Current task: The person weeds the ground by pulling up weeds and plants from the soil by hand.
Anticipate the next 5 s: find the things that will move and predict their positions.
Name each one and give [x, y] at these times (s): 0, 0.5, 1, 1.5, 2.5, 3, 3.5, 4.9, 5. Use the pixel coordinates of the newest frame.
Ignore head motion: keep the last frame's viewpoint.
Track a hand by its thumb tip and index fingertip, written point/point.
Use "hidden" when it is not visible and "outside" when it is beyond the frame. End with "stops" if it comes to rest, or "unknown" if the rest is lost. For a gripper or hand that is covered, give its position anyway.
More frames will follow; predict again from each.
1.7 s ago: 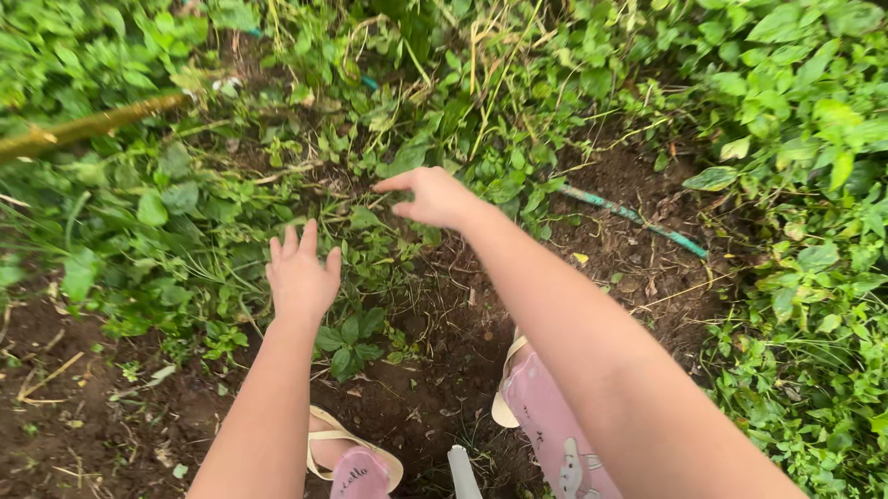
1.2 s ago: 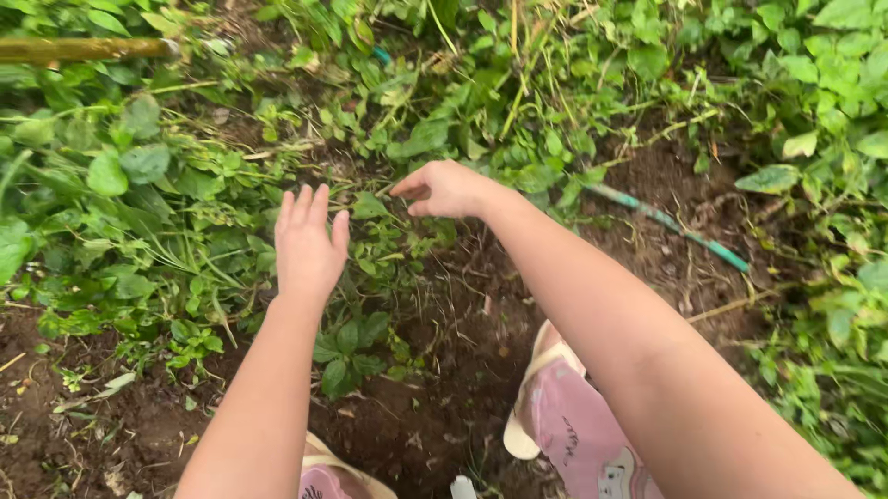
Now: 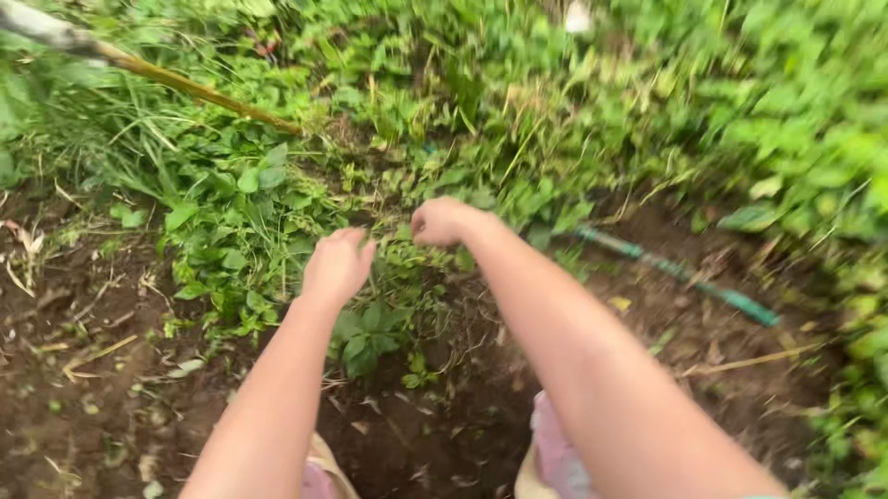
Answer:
small weed with soil-covered roots: [418, 371] [418, 371] [418, 371] [425, 366] [397, 209] hidden hidden hidden hidden
clump of small-leaved green weeds: hidden [385, 263] [385, 263] [385, 263] [386, 252] [386, 246] [387, 262] [405, 266] [406, 266]
left hand: [374, 241]/[363, 228] [361, 276]/[355, 269] [381, 295]/[378, 293] [384, 304]/[380, 306] [359, 280]/[354, 273] [331, 260]/[313, 252] [367, 271]/[367, 265] [380, 277]/[378, 274] [379, 276]/[376, 271]
right hand: [419, 243]/[414, 235] [400, 268]/[403, 266] [414, 295]/[425, 306] [424, 331]/[431, 338] [408, 248]/[407, 252] [380, 198]/[385, 213] [411, 276]/[405, 271] [424, 289]/[422, 295] [424, 290]/[422, 297]

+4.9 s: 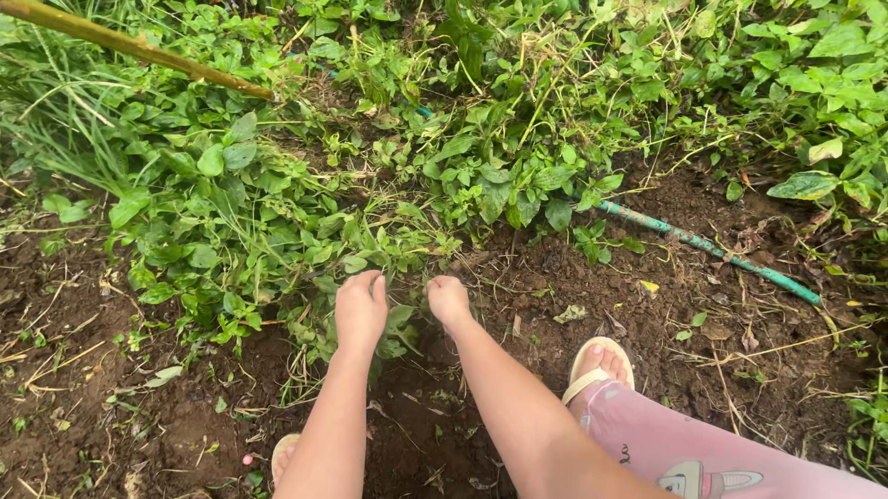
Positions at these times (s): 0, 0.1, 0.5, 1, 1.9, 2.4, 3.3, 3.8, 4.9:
clump of small-leaved green weeds: [405, 256] [407, 256] [400, 248] [396, 240] [392, 249] [374, 245] [457, 212] [459, 245] hidden
left hand: [381, 278]/[377, 273] [380, 276]/[376, 270] [372, 264]/[365, 251] [361, 257]/[350, 243] [349, 235]/[342, 225] [299, 237]/[298, 242] [413, 272]/[408, 264] [414, 268]/[404, 263] [346, 210]/[332, 200]
right hand: [429, 284]/[427, 290] [430, 286]/[427, 293] [410, 266]/[404, 274] [415, 230]/[390, 240] [382, 249]/[377, 244] [363, 275]/[374, 269] [441, 264]/[442, 253] [451, 260]/[451, 269] [365, 107]/[365, 79]

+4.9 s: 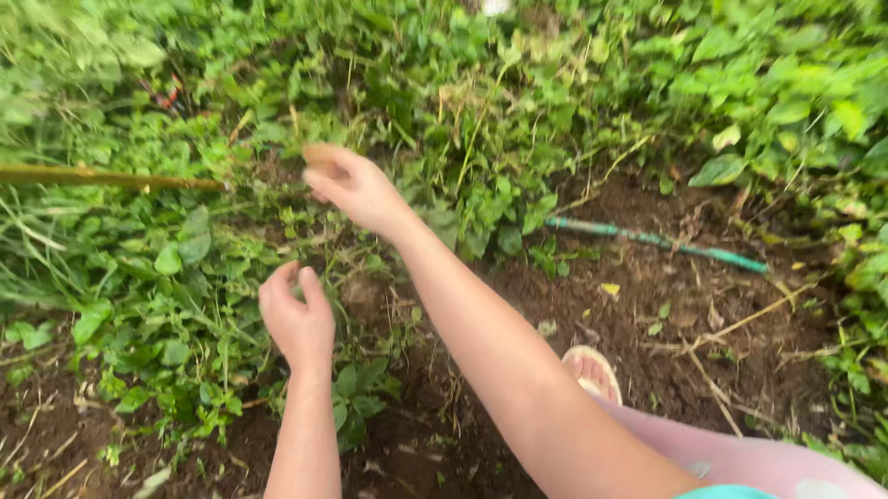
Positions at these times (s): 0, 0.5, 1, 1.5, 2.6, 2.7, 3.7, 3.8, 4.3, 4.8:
bunch of thin dry weed stems: hidden [403, 331] [403, 331] [402, 332] [409, 331] [407, 335] [414, 333] [406, 320] [374, 282] [350, 221]
left hand: [307, 273]/[293, 266] [345, 305]/[337, 299] [350, 308]/[345, 306] [360, 310]/[355, 308] [381, 315]/[378, 317] [381, 315]/[377, 317] [388, 314]/[382, 316] [381, 313]/[378, 315] [355, 294]/[361, 298] [343, 291]/[347, 289]
right hand: [307, 178]/[305, 152] [398, 300]/[392, 291] [408, 340]/[419, 324] [397, 341]/[410, 334] [427, 346]/[413, 325] [423, 348]/[415, 330] [435, 334]/[442, 335] [415, 324]/[428, 335] [379, 287]/[383, 291] [341, 210]/[361, 221]

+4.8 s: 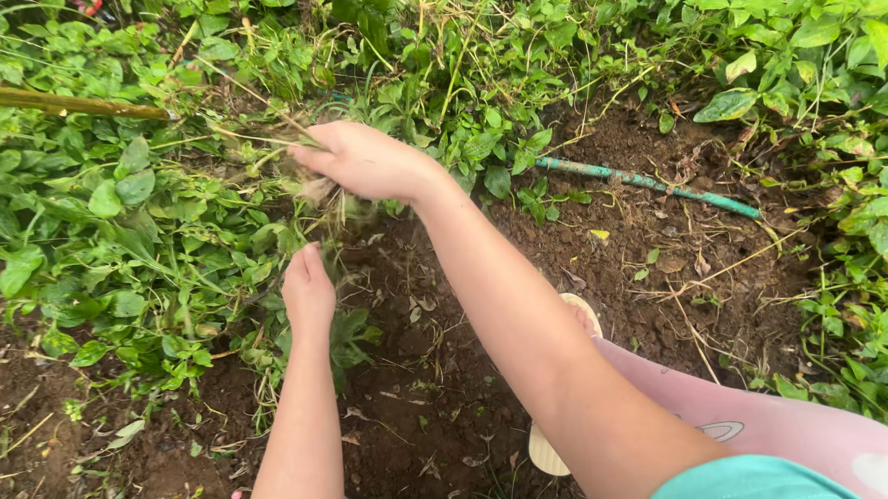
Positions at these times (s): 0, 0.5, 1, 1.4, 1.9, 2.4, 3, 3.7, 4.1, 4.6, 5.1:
weed tuft with a dry brown leaf: [338, 237] [338, 237] [319, 239] [299, 259] outside hidden hidden hidden hidden hidden hidden
broad-leaved weed bunch with a long stalk: [347, 340] [347, 340] [347, 340] [347, 340] [347, 340] [347, 340] [347, 340] [347, 340] [381, 355] [374, 357] [383, 359]
left hand: [309, 247]/[314, 244] [323, 255]/[302, 241] [308, 262]/[294, 250] [193, 235]/[196, 230] [290, 207]/[286, 200] [340, 259]/[337, 253] [310, 252]/[284, 237] [278, 301]/[276, 299] [336, 341]/[333, 338] [326, 314]/[319, 321] [315, 306]/[314, 318]
right hand: [295, 153]/[321, 166] [349, 200]/[359, 191] [351, 245]/[332, 234] [320, 237]/[303, 235] [295, 65]/[287, 44] [392, 234]/[387, 217] [323, 241]/[312, 228] [310, 260]/[339, 265] [365, 339]/[369, 317] [362, 326]/[362, 328] [364, 315]/[373, 328]

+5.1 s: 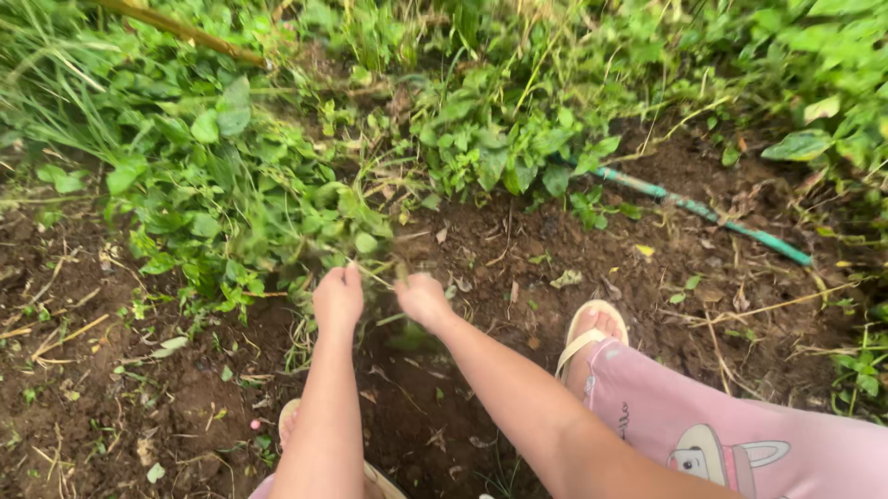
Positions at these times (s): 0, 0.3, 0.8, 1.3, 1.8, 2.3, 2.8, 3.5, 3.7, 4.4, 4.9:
broad-leaved weed bunch with a long stalk: [409, 330] [408, 296] [391, 289] [393, 295] [391, 264] [388, 199] [408, 194] [457, 192] [461, 184] [480, 180] [463, 203]
left hand: [357, 266]/[353, 278] [347, 268]/[341, 270] [367, 274]/[352, 265] [366, 274]/[354, 273] [342, 256]/[325, 251] [250, 196]/[251, 187] [213, 220]/[277, 189] [304, 192]/[329, 192] [351, 194]/[344, 192] [284, 208]/[311, 219] [283, 212]/[326, 229]
right hand: [398, 285]/[403, 300] [403, 282]/[421, 277] [402, 289]/[401, 274] [407, 311]/[409, 309] [365, 253]/[386, 259] [365, 175]/[367, 174] [399, 180]/[409, 177] [448, 177]/[459, 181] [442, 176]/[451, 178] [473, 183]/[478, 184] [453, 193]/[461, 193]

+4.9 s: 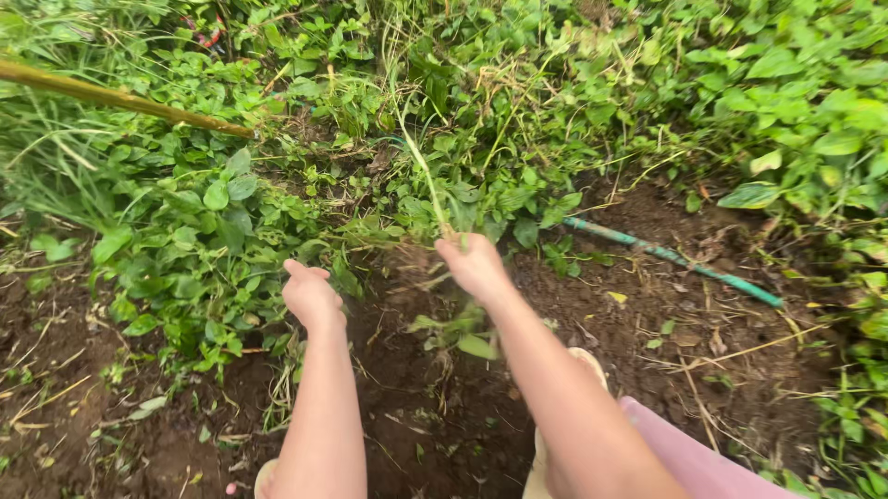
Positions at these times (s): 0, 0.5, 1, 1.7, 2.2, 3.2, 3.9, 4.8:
broad-leaved weed bunch with a long stalk: [444, 252] [464, 240] [418, 311] hidden hidden hidden hidden hidden
left hand: [283, 263]/[322, 278] [273, 279]/[312, 300] [274, 282]/[319, 292] [154, 253]/[219, 220] [182, 304]/[243, 246] [174, 307]/[233, 236] [163, 305]/[225, 231] [169, 306]/[231, 234]
right hand: [437, 244]/[445, 243] [449, 212]/[454, 219] [413, 313]/[426, 310] [328, 130]/[328, 125] [309, 317]/[284, 306] [311, 319]/[276, 324] [305, 324]/[269, 327] [320, 316]/[282, 312]

